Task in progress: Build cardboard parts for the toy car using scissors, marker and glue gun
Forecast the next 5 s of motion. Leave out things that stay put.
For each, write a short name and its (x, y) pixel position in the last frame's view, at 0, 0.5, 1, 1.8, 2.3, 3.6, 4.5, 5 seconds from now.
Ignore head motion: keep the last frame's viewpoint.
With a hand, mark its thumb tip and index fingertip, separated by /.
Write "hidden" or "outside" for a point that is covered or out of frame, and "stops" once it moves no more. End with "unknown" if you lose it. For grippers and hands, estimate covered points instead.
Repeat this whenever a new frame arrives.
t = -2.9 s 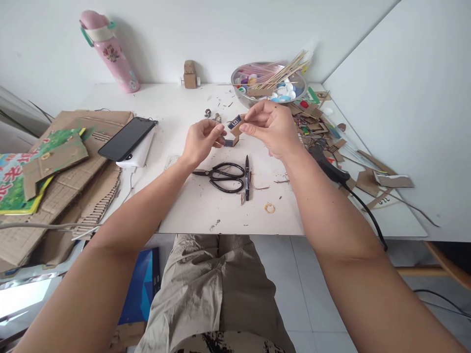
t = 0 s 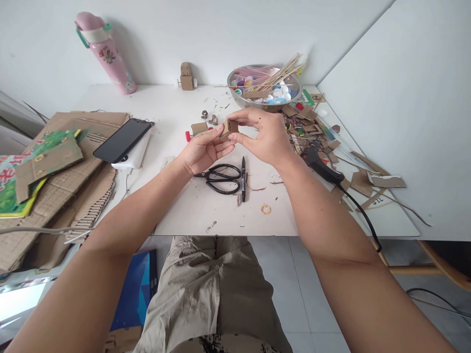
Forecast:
left hand: (224, 122)/(225, 124) (221, 126)/(226, 128) (231, 123)/(220, 121) (234, 124)/(221, 123) (231, 124)/(220, 122) (229, 124)/(221, 128) (230, 124)/(222, 127) (233, 127)/(222, 132)

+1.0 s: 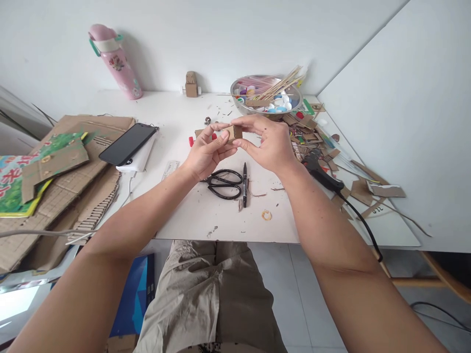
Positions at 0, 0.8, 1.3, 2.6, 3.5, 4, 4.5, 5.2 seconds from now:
left hand: (234, 130)/(223, 128) (237, 131)/(225, 130) (234, 131)/(223, 129) (232, 131)/(224, 135) stops
right hand: (227, 143)/(221, 124) (230, 139)/(219, 128) (228, 141)/(218, 128) (221, 145)/(222, 136) (225, 147)/(221, 134) (225, 145)/(221, 135) (227, 143)/(222, 132) (227, 140)/(225, 125)

